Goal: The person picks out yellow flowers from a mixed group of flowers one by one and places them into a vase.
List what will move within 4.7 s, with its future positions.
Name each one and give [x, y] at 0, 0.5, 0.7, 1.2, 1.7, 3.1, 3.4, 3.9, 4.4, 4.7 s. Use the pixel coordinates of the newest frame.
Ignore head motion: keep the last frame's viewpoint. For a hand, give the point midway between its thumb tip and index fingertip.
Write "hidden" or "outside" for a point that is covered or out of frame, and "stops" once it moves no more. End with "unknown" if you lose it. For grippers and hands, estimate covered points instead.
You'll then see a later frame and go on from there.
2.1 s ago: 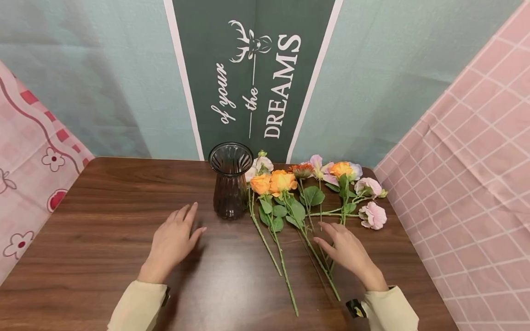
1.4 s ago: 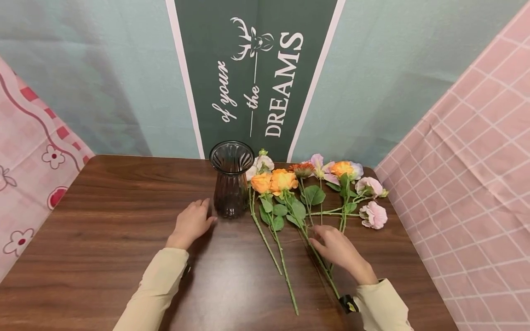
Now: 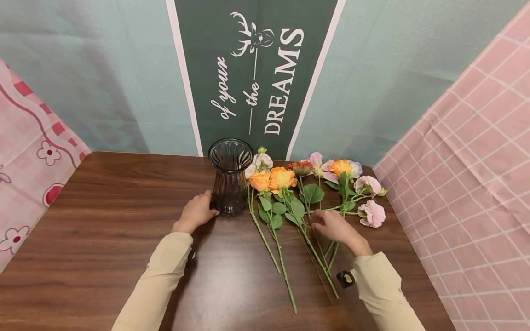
red-orange sunflower: [306, 198] [306, 198] [306, 198] [305, 198] [307, 197] [312, 188] stops
right hand: [318, 223] [317, 219] [318, 222] [320, 225] [321, 225] [318, 219] [314, 216] [310, 214] [306, 212] [305, 210]

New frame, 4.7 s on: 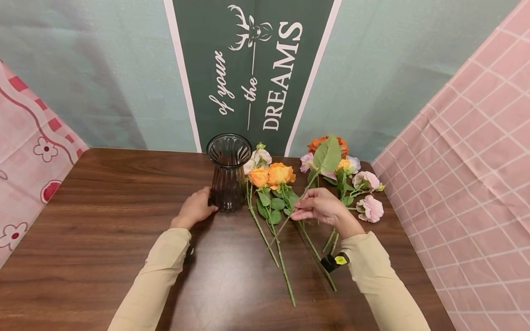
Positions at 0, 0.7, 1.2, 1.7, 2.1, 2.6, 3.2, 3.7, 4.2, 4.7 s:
red-orange sunflower: [312, 181] [314, 174] [317, 160] [316, 146] [317, 128] [317, 114] [310, 114] [301, 117] [291, 120] [286, 123]
right hand: [304, 205] [306, 191] [306, 176] [303, 157] [299, 140] [292, 126] [282, 133] [275, 137] [265, 144] [264, 150]

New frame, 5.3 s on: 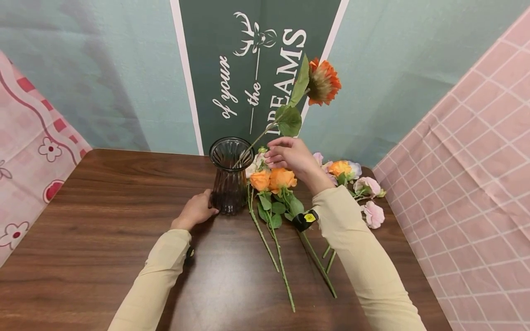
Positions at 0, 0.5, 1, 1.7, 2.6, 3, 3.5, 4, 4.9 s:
red-orange sunflower: [277, 120] [276, 119] [268, 122] [241, 128] [229, 131] stops
right hand: [273, 147] [264, 139] [257, 148] [262, 160] [286, 195] [300, 209] [310, 223] [308, 229] [310, 231]

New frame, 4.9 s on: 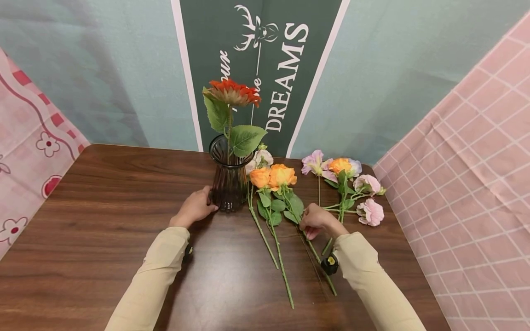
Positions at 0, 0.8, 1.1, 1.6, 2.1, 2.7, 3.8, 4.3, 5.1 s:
large yellow-orange rose: [295, 214] [299, 220] [300, 218] [304, 213] [311, 207] [315, 207] [319, 206] [323, 201] [328, 188]
right hand: [310, 230] [311, 231] [314, 230] [316, 224] [318, 217] [318, 210] [320, 209] [326, 203] [333, 186]

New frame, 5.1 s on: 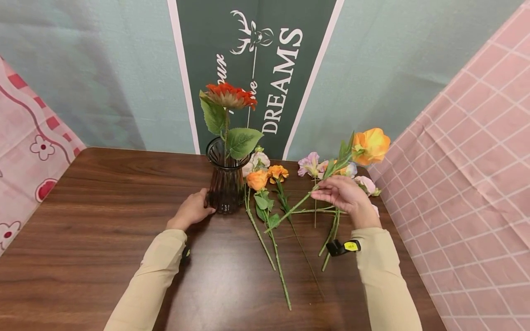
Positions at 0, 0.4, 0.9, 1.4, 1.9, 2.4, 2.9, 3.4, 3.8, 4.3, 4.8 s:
large yellow-orange rose: [323, 181] [324, 167] [323, 149] [319, 132] [312, 120] [304, 119] [297, 123] [291, 127] [288, 128] [287, 126] [278, 126]
right hand: [329, 184] [328, 172] [326, 153] [321, 137] [312, 121] [295, 126] [282, 136] [276, 141] [278, 141] [281, 141] [271, 142]

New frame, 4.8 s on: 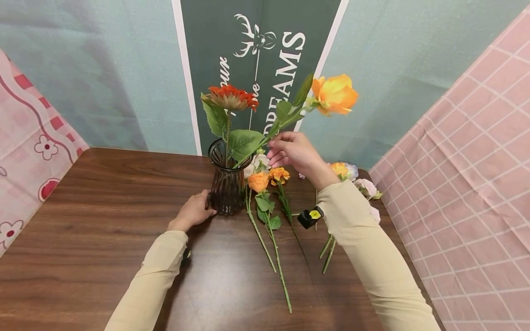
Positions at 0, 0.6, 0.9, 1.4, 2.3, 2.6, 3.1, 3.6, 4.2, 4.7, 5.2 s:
large yellow-orange rose: [280, 128] [270, 133] [269, 133] [262, 134] stops
right hand: [273, 144] [263, 155] [265, 153] [263, 155] [270, 164] [274, 171] [286, 190] [299, 211] [302, 227] stops

